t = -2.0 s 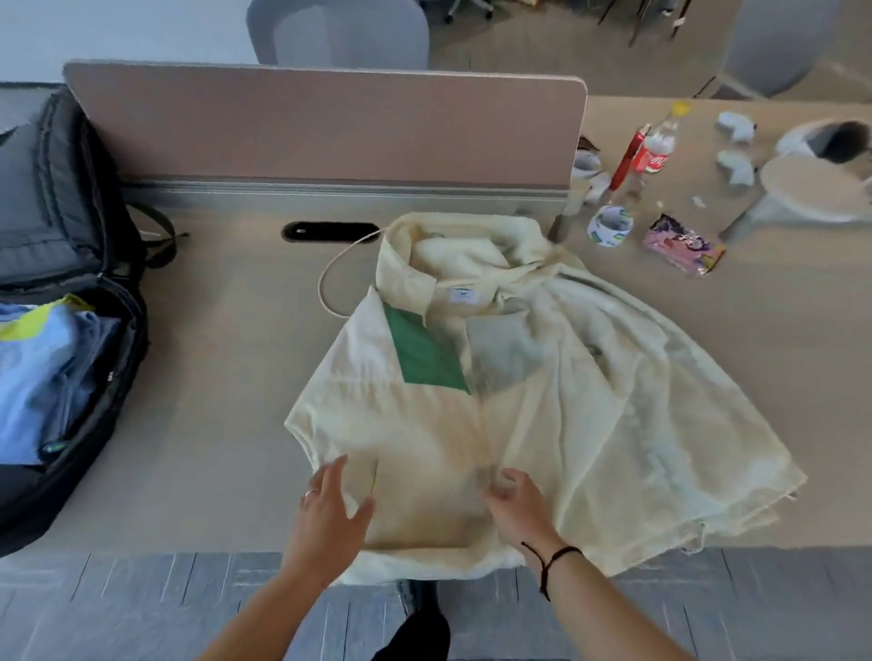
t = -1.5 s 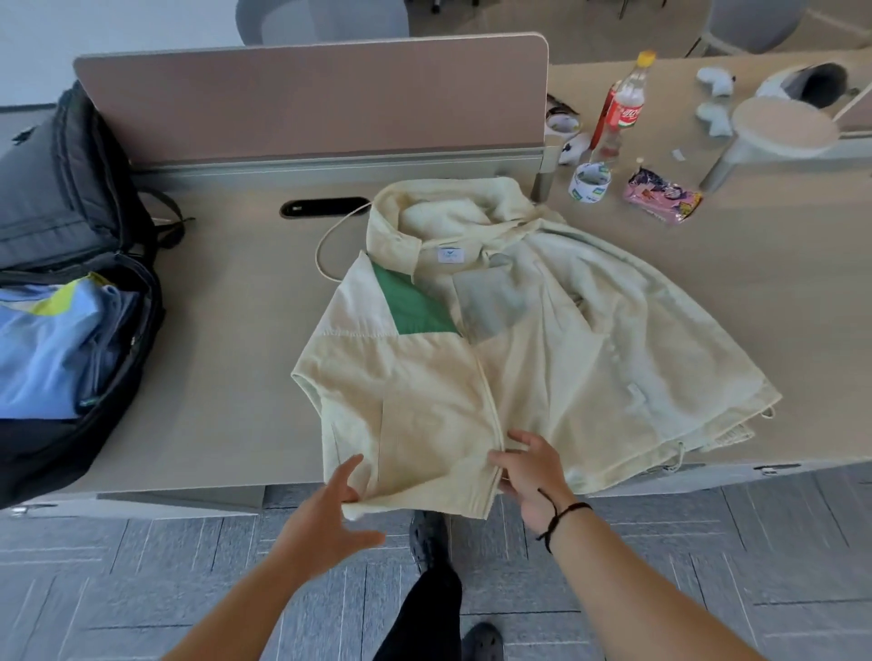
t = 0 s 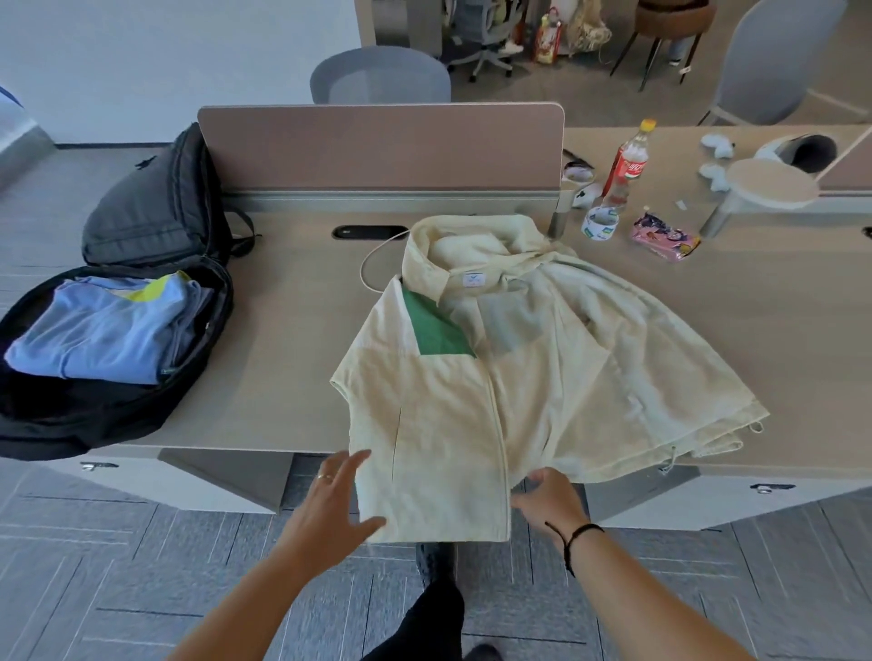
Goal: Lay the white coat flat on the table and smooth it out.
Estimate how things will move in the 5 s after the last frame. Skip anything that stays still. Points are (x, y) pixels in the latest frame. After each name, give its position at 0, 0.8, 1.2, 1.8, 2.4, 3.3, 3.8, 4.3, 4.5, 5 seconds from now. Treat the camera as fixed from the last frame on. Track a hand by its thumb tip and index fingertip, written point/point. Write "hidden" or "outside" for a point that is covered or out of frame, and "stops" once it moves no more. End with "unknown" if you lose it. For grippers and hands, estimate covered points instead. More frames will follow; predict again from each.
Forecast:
white hooded coat with green panels: (518, 371) (497, 335) (510, 318) (513, 311) (500, 308) (483, 286) (442, 272) (459, 322) (471, 333) (484, 335)
left hand: (386, 520)/(370, 451) (378, 298)/(372, 287) (402, 289)/(393, 274) (411, 297)/(399, 282) (349, 374)/(348, 351) (364, 351)/(335, 324) (229, 327)/(243, 272) (335, 329)/(329, 318) (361, 355)/(350, 327) (394, 340)/(382, 309)
right hand: (517, 501)/(539, 487) (451, 303)/(453, 314) (429, 282)/(430, 285) (435, 292)/(445, 269) (407, 305)/(422, 275) (387, 315)/(362, 284) (377, 327)/(368, 282) (397, 364)/(410, 349) (428, 376)/(441, 353) (441, 369)/(461, 342)

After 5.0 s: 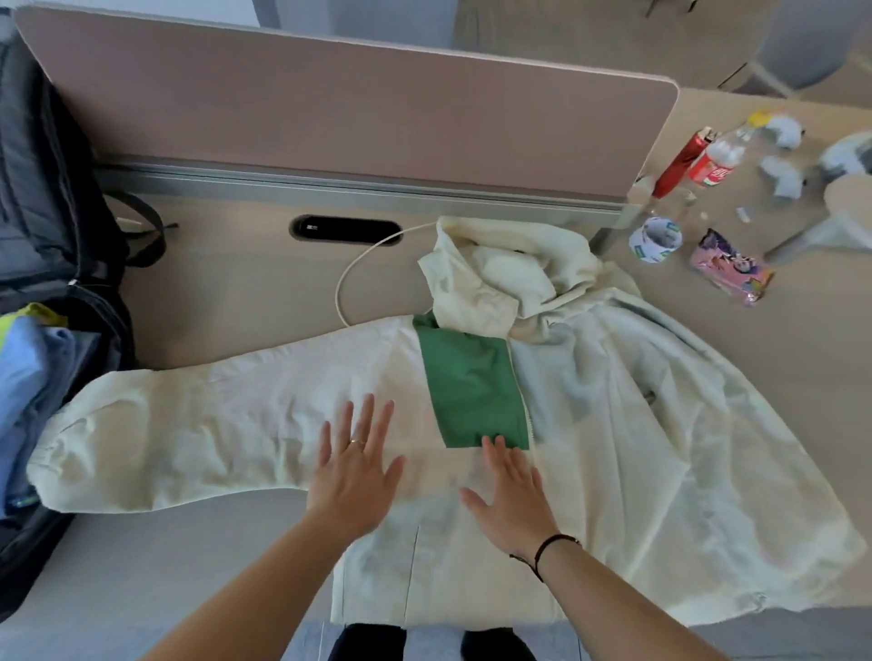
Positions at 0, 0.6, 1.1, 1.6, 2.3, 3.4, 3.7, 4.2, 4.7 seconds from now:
white hooded coat with green panels: (531, 443) (545, 426) (505, 387) (522, 409) (533, 451) (504, 381) (508, 383) (496, 376) (498, 383)
left hand: (400, 448)/(379, 396) (445, 443)/(408, 397) (433, 354)/(397, 316) (469, 469)/(440, 421) (467, 538)/(424, 484) (438, 326)/(414, 290) (404, 269)/(401, 249) (379, 266)/(377, 241) (470, 313)/(452, 267)
right hand: (465, 483)/(489, 432) (529, 487)/(536, 436) (507, 386)/(517, 347) (510, 515)/(531, 466) (501, 628)/(525, 557) (486, 248)/(500, 263) (493, 273)/(499, 256) (483, 270)/(473, 262) (486, 316)/(493, 282)

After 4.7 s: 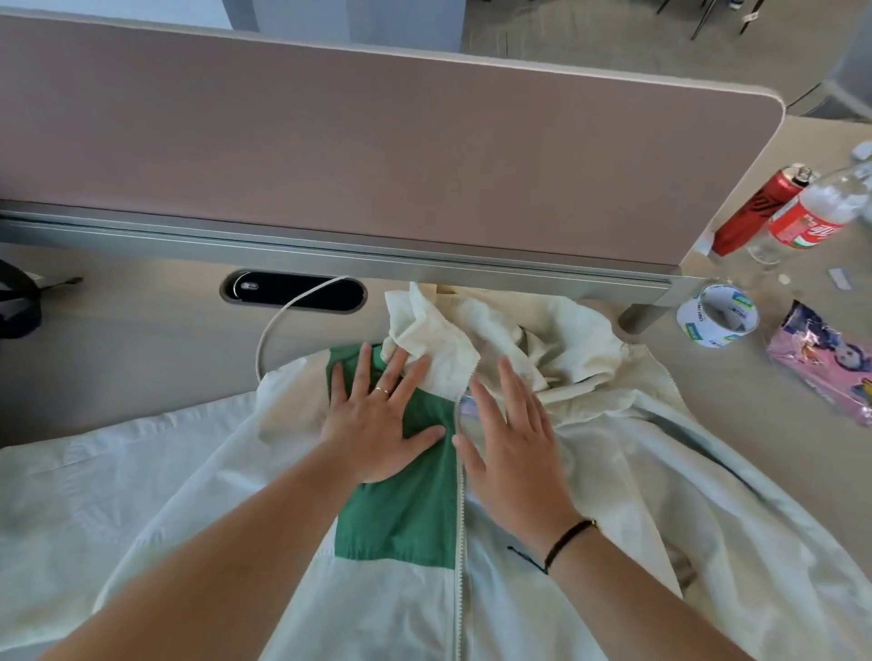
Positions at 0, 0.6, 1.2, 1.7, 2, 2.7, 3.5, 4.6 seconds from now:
white hooded coat with green panels: (470, 545) (503, 600) outside outside outside outside outside outside
left hand: (441, 423)/(421, 352) (500, 533)/(478, 459) outside/(841, 655) outside outside outside outside outside
right hand: (459, 435)/(474, 381) (526, 623)/(550, 535) outside outside outside outside outside outside

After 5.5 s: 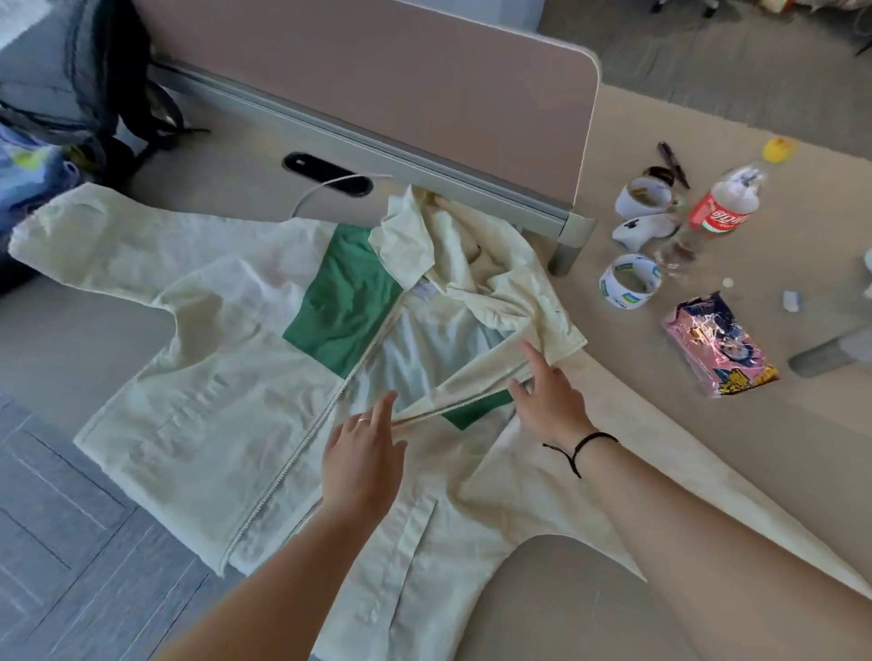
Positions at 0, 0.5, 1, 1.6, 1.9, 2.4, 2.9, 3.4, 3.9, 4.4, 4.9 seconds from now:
white hooded coat with green panels: (361, 402) (342, 377) (340, 392) (337, 410) (350, 426) (352, 421) (356, 407) (349, 399) (333, 409) (338, 381) (359, 367)
left hand: (402, 435)/(390, 389) (327, 401)/(305, 363) (321, 429)/(313, 393) (294, 532)/(275, 477) (322, 539)/(284, 481) (296, 566)/(267, 492) (336, 412)/(330, 355) (308, 318)/(315, 279) (284, 348)/(293, 312) (394, 255)/(394, 205) (398, 216)/(382, 171)
right hand: (510, 380)/(516, 342) (385, 300)/(398, 255) (399, 317)/(426, 270) (391, 465)/(410, 409) (430, 525)/(468, 462) (434, 507)/(470, 455) (393, 407)/(429, 367) (370, 358)/(418, 338) (346, 390)/(391, 376) (406, 298)/(430, 279) (493, 256)/(509, 261)

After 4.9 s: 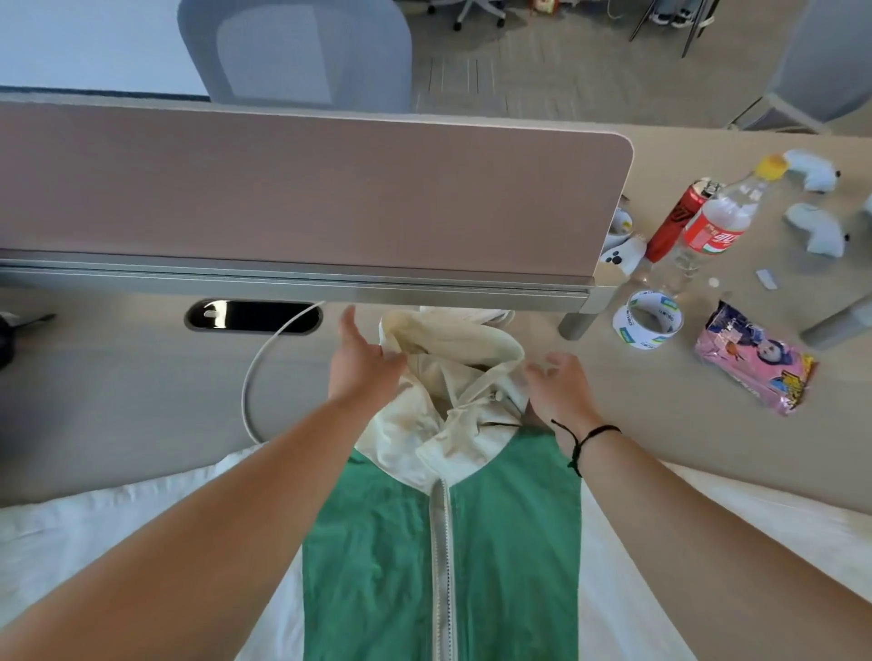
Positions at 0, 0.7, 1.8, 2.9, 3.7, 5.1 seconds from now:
white hooded coat with green panels: (443, 579) (443, 564) (440, 540) outside (438, 635) (449, 620)
left hand: (395, 354)/(347, 305) (328, 408)/(338, 362) (380, 315)/(376, 276) (387, 604)/(393, 528) (445, 602)/(405, 459) (460, 563)/(436, 474)
right hand: (527, 359)/(539, 354) (552, 408)/(567, 398) (490, 310)/(501, 321) (491, 582)/(495, 604) (430, 548)/(455, 454) (526, 603)/(564, 535)

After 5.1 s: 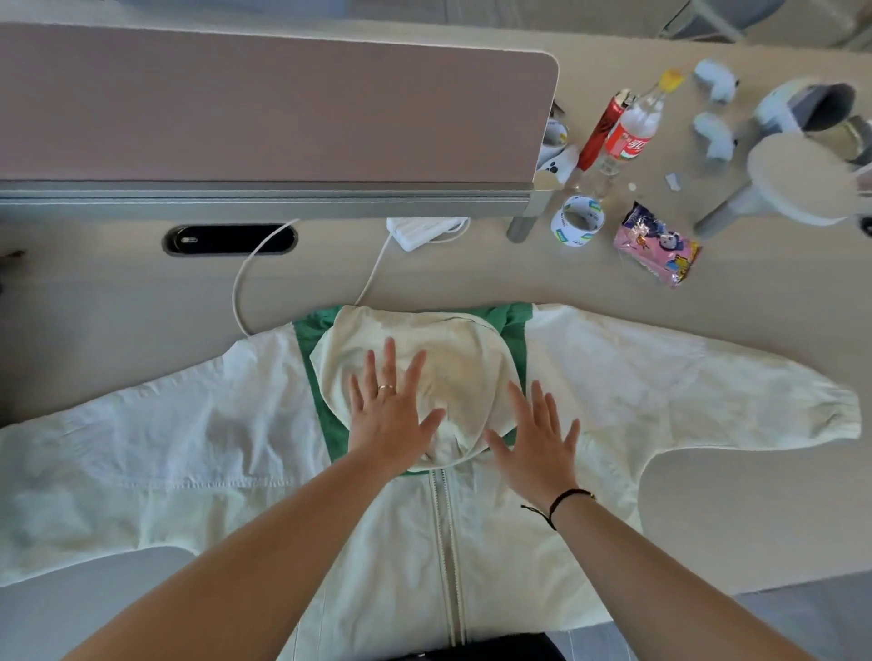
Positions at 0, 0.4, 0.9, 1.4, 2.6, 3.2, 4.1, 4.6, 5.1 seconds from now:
white hooded coat with green panels: (436, 463) (436, 463) (436, 463) (501, 421) (434, 475) (432, 478) (436, 477) (426, 461) (217, 490)
left hand: (442, 405)/(418, 346) (588, 418)/(574, 369) (742, 421)/(729, 385) (767, 416)/(761, 383) (490, 404)/(463, 364) (316, 430)/(295, 400) (448, 443)/(409, 385) (289, 496)/(253, 460) outside
right hand: (490, 427)/(515, 381) (592, 456)/(595, 414) (815, 446)/(797, 426) (838, 409)/(843, 393) (601, 428)/(587, 391) (536, 460)/(539, 416) (499, 412)/(519, 361) (329, 468)/(323, 415) (15, 561)/(21, 490)

